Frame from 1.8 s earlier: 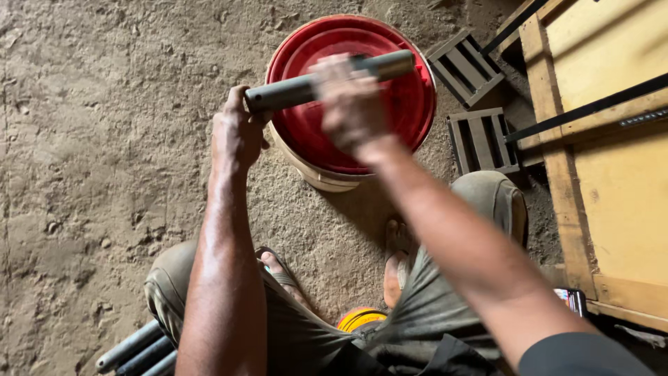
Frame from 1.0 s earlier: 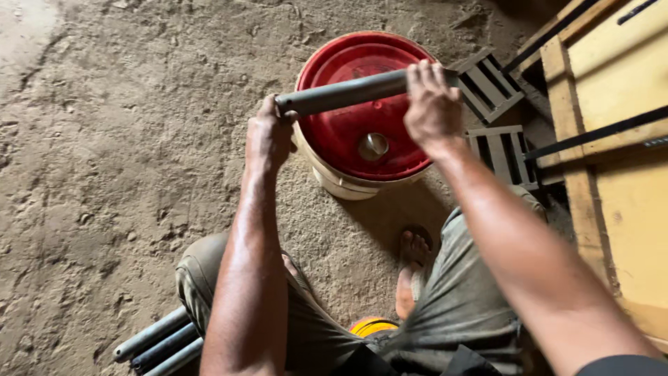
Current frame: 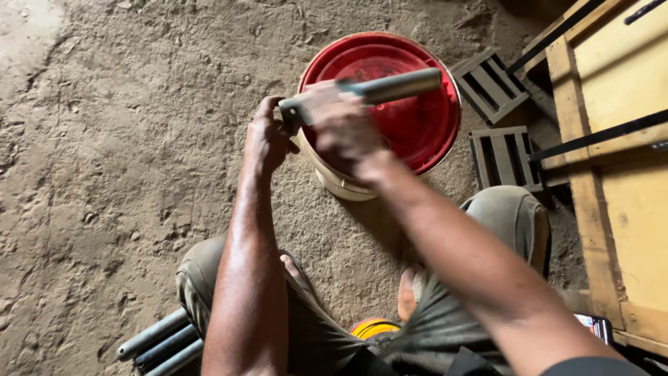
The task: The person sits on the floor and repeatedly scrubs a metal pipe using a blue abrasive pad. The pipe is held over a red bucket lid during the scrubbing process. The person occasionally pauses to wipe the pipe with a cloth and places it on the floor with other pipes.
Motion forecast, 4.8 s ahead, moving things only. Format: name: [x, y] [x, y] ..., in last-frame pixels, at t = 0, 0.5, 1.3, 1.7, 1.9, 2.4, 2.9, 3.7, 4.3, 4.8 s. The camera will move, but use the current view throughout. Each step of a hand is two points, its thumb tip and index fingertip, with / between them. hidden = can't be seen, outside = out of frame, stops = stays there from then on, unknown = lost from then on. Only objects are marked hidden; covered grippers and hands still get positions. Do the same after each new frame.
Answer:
blue abrasive pad: [340, 89] [325, 99] [350, 92] [391, 83] [338, 98] [339, 99] [425, 87] [322, 101] [324, 100] [364, 96]
left hand: [289, 117]/[285, 98] [283, 106]/[286, 95] [295, 120]/[287, 107] [299, 119]/[289, 111] [300, 123]/[292, 111] [297, 123]/[291, 114] [302, 125]/[291, 115] [297, 121]/[286, 115] [296, 120]/[291, 116] [299, 121]/[291, 117]
right hand: [314, 89]/[314, 85] [298, 100]/[291, 107] [325, 98]/[321, 96] [357, 95]/[350, 92] [321, 110]/[313, 102] [299, 106]/[298, 116] [399, 79]/[389, 67] [295, 94]/[297, 90] [294, 114]/[280, 98] [332, 101]/[337, 93]

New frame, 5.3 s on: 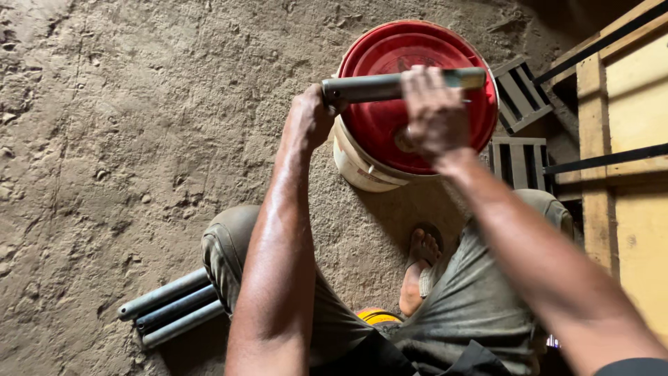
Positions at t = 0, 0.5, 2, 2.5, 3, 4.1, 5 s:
gray metal pipe: [404, 85] [404, 87] [407, 85] [404, 84] [405, 85] [402, 90] [403, 64]
blue abrasive pad: [447, 79] [441, 77] [411, 74] [364, 71] [424, 74] [277, 57] [300, 73]
left hand: [340, 98]/[334, 94] [342, 98]/[338, 93] [343, 99]/[337, 98] [336, 98]/[327, 89] [347, 100]/[332, 90] [272, 78]/[272, 79] [336, 71]/[328, 62]
right hand: [412, 87]/[406, 71] [414, 89]/[405, 75] [374, 98]/[370, 77] [341, 89]/[326, 70] [396, 88]/[379, 74] [410, 96]/[406, 80] [319, 110]/[311, 102]

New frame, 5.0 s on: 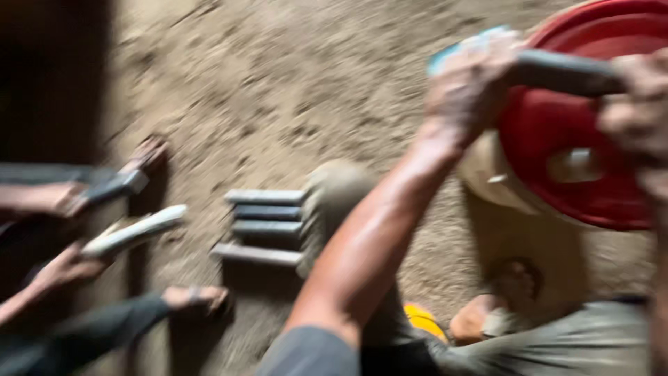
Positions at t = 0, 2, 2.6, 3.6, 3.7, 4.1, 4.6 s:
gray metal pipe: [616, 79] hidden [608, 66] [608, 95] [607, 98] [618, 102] [601, 105]
blue abrasive pad: [464, 49] [417, 60] [469, 58] [475, 69] [499, 52] [511, 65] [485, 111]
left hand: [513, 61]/[509, 45] [482, 52]/[483, 50] [497, 62]/[492, 60] [489, 65]/[492, 48] [486, 57]/[486, 48] [489, 73]/[496, 42] [469, 109]/[476, 92]

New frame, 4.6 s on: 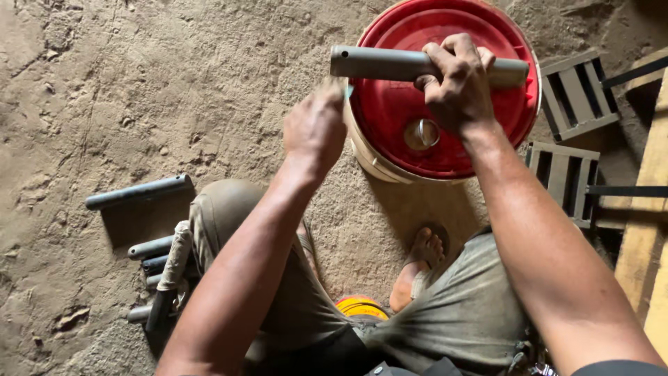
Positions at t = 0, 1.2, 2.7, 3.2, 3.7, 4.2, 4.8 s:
blue abrasive pad: [342, 92] [299, 46] [293, 71] [300, 56] [322, 43] [341, 40] [314, 66]
left hand: [327, 93]/[330, 77] [321, 61]/[333, 41] [321, 87]/[329, 69] [326, 70]/[337, 44] [323, 60]/[346, 35] [327, 49]/[338, 44] [332, 44]/[335, 48]
right hand: [421, 77]/[423, 54] [428, 68]/[427, 57] [428, 65]/[427, 58] [429, 63]/[429, 58] [424, 71]/[427, 59] stops

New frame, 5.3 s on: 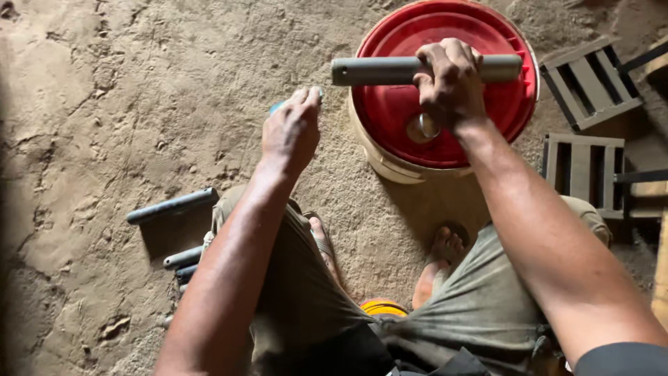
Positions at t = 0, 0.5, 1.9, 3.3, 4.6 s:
blue abrasive pad: [287, 103] [298, 84] [305, 78] [301, 80] [302, 101]
left hand: [312, 108]/[316, 97] [326, 87]/[331, 63] [334, 81]/[338, 62] [328, 90]/[333, 64] [324, 95]/[326, 74]

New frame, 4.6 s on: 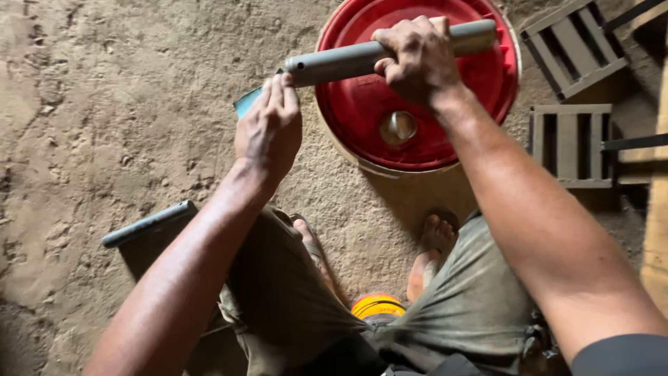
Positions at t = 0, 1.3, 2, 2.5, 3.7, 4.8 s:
blue abrasive pad: [253, 100] [282, 55] [263, 73] [249, 87] [281, 55] hidden
left hand: [277, 91]/[275, 66] [272, 71]/[279, 72] [273, 68]/[279, 72] [276, 85]/[278, 91] [279, 62]/[286, 56] [277, 75]/[279, 63]
right hand: [377, 60]/[376, 39] [376, 60]/[374, 39] [375, 61]/[372, 40] [376, 55]/[372, 38] [377, 45]/[374, 38] [386, 59]/[372, 35]

